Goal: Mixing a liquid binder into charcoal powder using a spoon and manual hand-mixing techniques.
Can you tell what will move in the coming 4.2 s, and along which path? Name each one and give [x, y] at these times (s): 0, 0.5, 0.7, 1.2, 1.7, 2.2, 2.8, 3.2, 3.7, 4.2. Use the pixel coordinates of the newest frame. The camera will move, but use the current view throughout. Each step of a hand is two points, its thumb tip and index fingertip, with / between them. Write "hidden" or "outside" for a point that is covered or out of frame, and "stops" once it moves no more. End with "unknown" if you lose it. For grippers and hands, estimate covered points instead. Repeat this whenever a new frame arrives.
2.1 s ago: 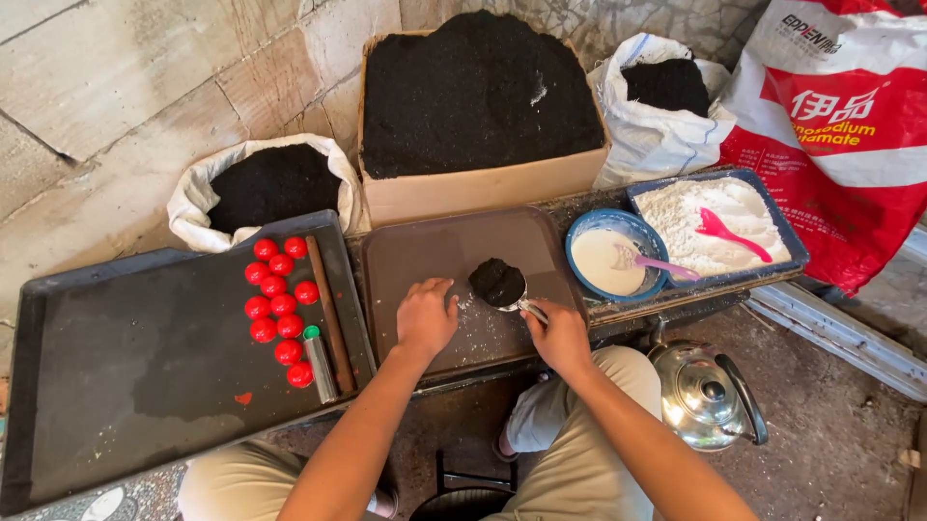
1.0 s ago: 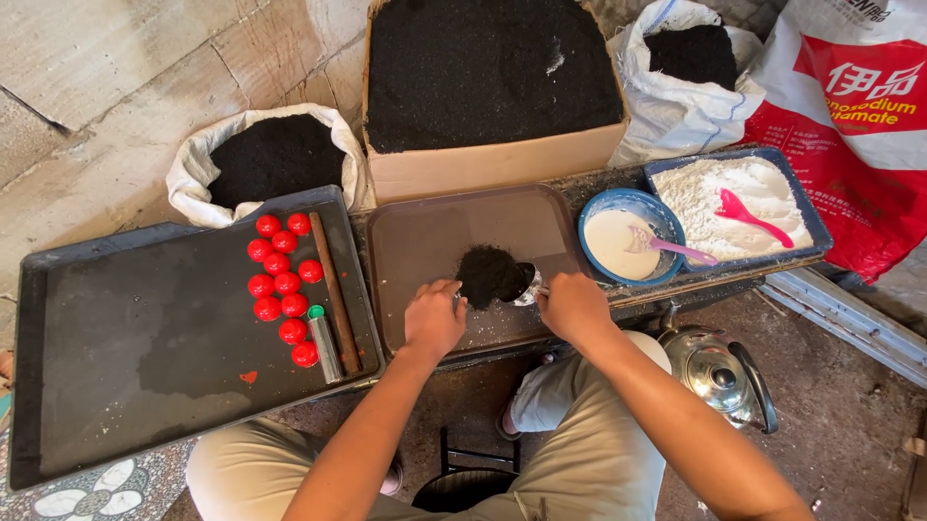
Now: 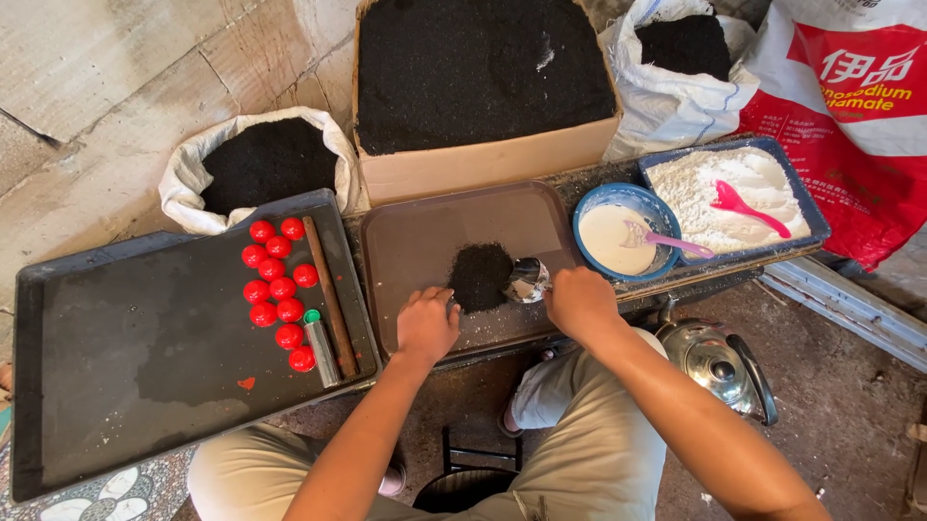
metal scoop: [529, 281] [535, 278] [531, 268] [542, 198] [527, 115] [518, 107] [503, 93] [504, 87] [517, 97] [510, 85]
left hand: [454, 309]/[450, 296] [455, 308]/[450, 295] [454, 307]/[449, 293] [455, 247]/[449, 236] [457, 155]/[452, 142] [446, 166]/[450, 155] stops
right hand: [552, 295]/[563, 296] [561, 294]/[569, 291] [561, 287]/[565, 279] [565, 222]/[571, 213] [545, 140]/[556, 135] [530, 129]/[538, 126] [508, 107]/[518, 104] [511, 99]/[522, 97] [525, 113]/[536, 111] [513, 101]/[524, 97]

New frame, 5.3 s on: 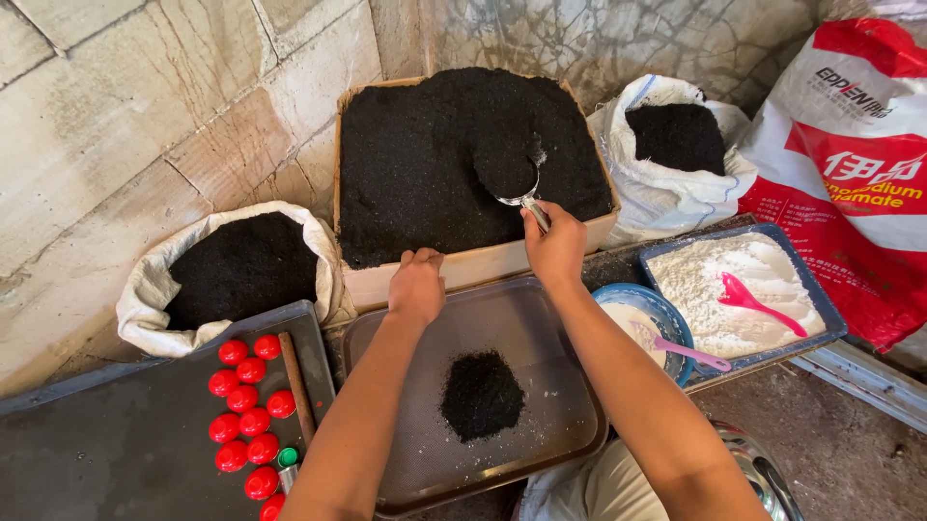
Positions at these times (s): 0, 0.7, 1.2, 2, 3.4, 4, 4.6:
metal scoop: [517, 187] [536, 278] [519, 404] [524, 422] [534, 403] [566, 258] [563, 198]
left hand: [440, 281]/[440, 261] [450, 329]/[444, 312] [454, 415]/[449, 395] [462, 433]/[459, 413] [461, 424]/[459, 406] [443, 314]/[433, 293] [423, 269]/[425, 255]
right hand: [524, 211]/[538, 206] [548, 308]/[561, 297] [541, 426]/[548, 412] [552, 441]/[555, 422] [573, 422]/[575, 408] [591, 290]/[600, 281] [579, 219]/[588, 214]

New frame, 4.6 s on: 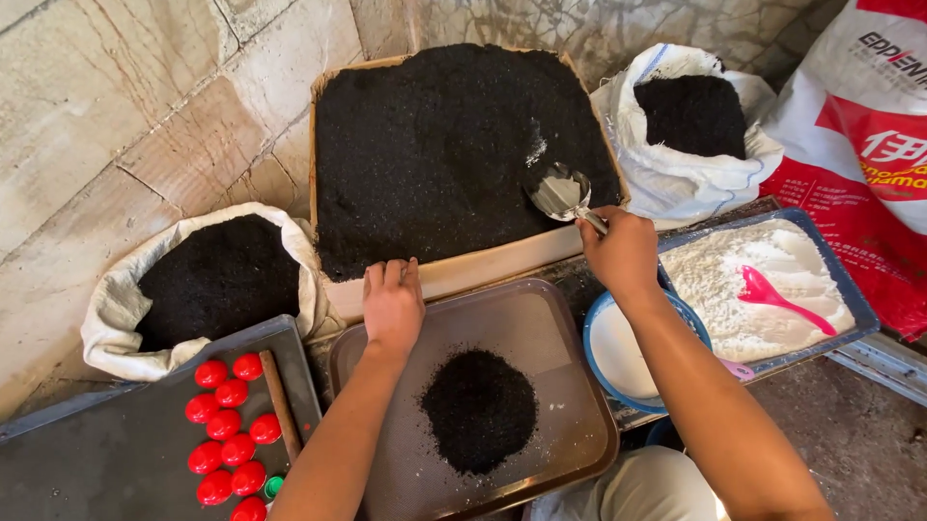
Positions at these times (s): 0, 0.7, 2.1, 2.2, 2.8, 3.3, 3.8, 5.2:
metal scoop: [565, 198] [528, 171] [509, 165] [510, 161] [521, 176] [533, 253] [527, 416] [531, 450]
left hand: [411, 280]/[413, 265] [409, 286]/[411, 265] [409, 287]/[412, 268] [409, 287]/[412, 268] [419, 302]/[408, 267] [429, 338]/[413, 309] [441, 422]/[428, 391] [458, 461]/[447, 425]
right hand: [584, 222]/[594, 216] [535, 189]/[547, 184] [519, 190]/[533, 184] [521, 187]/[535, 181] [528, 204]/[545, 197] [549, 284]/[562, 272] [549, 443]/[558, 428] [568, 465]/[572, 446]

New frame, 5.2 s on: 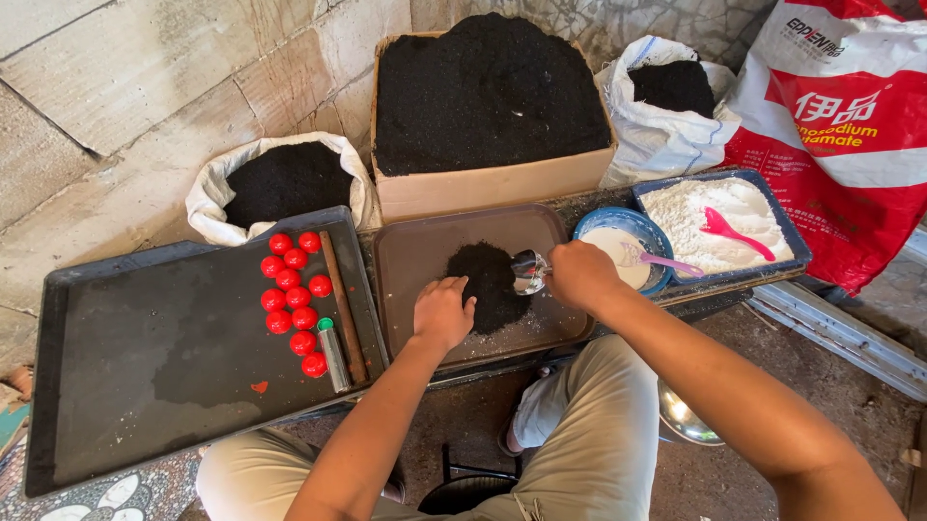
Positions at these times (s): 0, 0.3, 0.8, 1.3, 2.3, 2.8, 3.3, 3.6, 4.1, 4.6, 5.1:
metal scoop: [529, 272] [524, 269] [521, 262] [515, 264] [491, 271] [520, 271] [540, 151] [526, 137] [500, 125] [500, 128] [519, 99]
left hand: [471, 301]/[465, 280] [472, 301]/[465, 281] [470, 303]/[463, 284] [472, 301]/[465, 283] [463, 297]/[455, 281] [464, 281]/[458, 269] [447, 196]/[440, 180] [440, 179]/[439, 173] [441, 172]/[441, 176] [440, 178]/[442, 177] [444, 190]/[441, 179]
right hand: [554, 279]/[559, 271] [551, 274]/[557, 271] [553, 273]/[559, 264] [546, 277]/[549, 267] [514, 285]/[519, 278] [547, 287]/[551, 278] [560, 167]/[570, 164] [545, 154]/[556, 151] [507, 138]/[516, 136] [503, 138]/[513, 137] [527, 118]/[536, 116]

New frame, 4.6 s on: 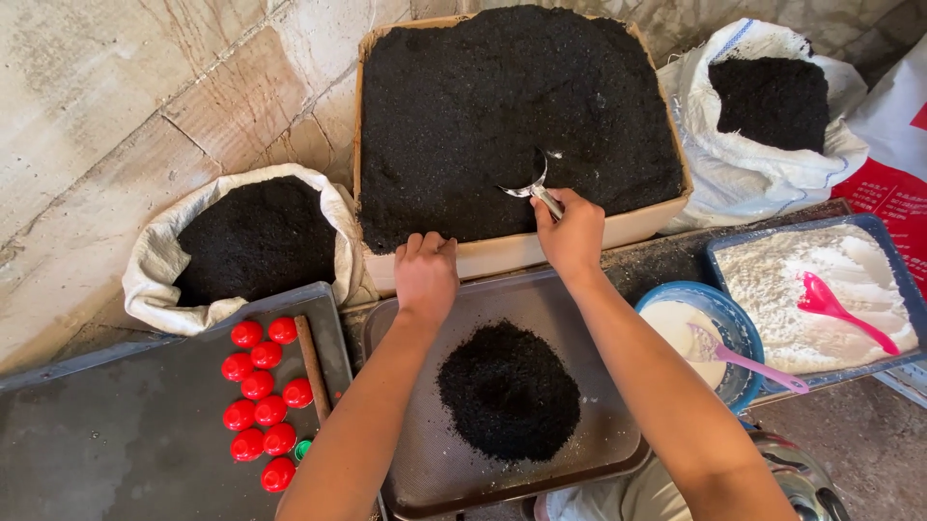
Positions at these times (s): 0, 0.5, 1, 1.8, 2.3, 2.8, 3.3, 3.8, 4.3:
metal scoop: [532, 184] [564, 160] [571, 161] [567, 189] [591, 298] [566, 448] [565, 434] [569, 434] [580, 426]
left hand: [449, 248]/[452, 247] [455, 262]/[451, 247] [469, 284]/[461, 265] [465, 307]/[455, 289] [480, 353]/[466, 327] [488, 442]/[477, 411] stops
right hand: [535, 199]/[549, 195] [575, 190]/[588, 185] [582, 188]/[595, 184] [579, 213]/[591, 208] [614, 332]/[624, 320] [595, 478]/[599, 457] [596, 463]/[602, 442] [596, 462]/[602, 441] [613, 448]/[617, 438]

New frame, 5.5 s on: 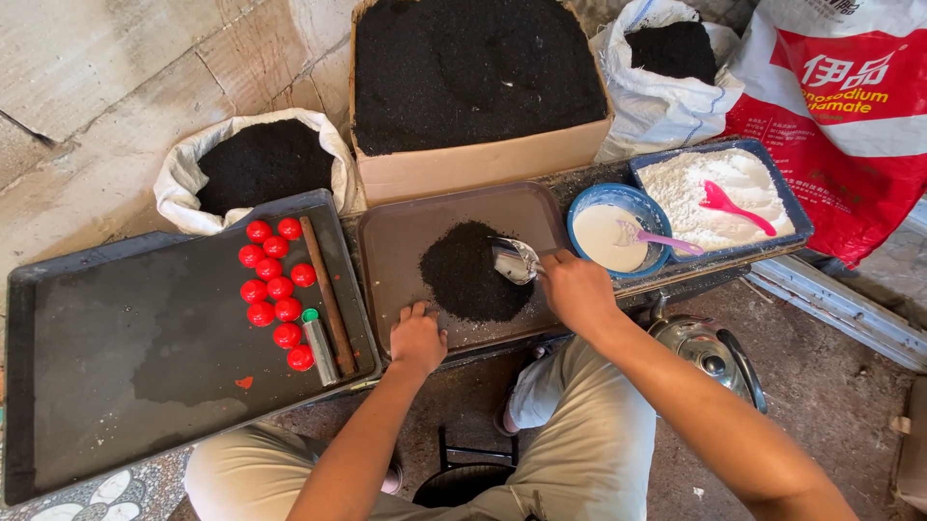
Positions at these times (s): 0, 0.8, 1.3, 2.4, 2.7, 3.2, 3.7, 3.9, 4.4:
metal scoop: [517, 260] [528, 223] [533, 108] [510, 84] [511, 86] stops
left hand: [443, 334]/[434, 318] [447, 268]/[439, 261] [441, 174]/[428, 148] [432, 160]/[431, 160] [433, 169]/[431, 155] [463, 221]/[457, 211] [517, 323]/[516, 317] [557, 300]/[551, 293] [577, 227]/[552, 221]
right hand: [547, 279]/[547, 270] [557, 249]/[560, 237] [551, 131]/[556, 123] [521, 99]/[529, 90] [531, 117]/[540, 99] [550, 208]/[548, 202] [618, 288]/[625, 294] [637, 287]/[642, 291] [663, 257]/[667, 265]

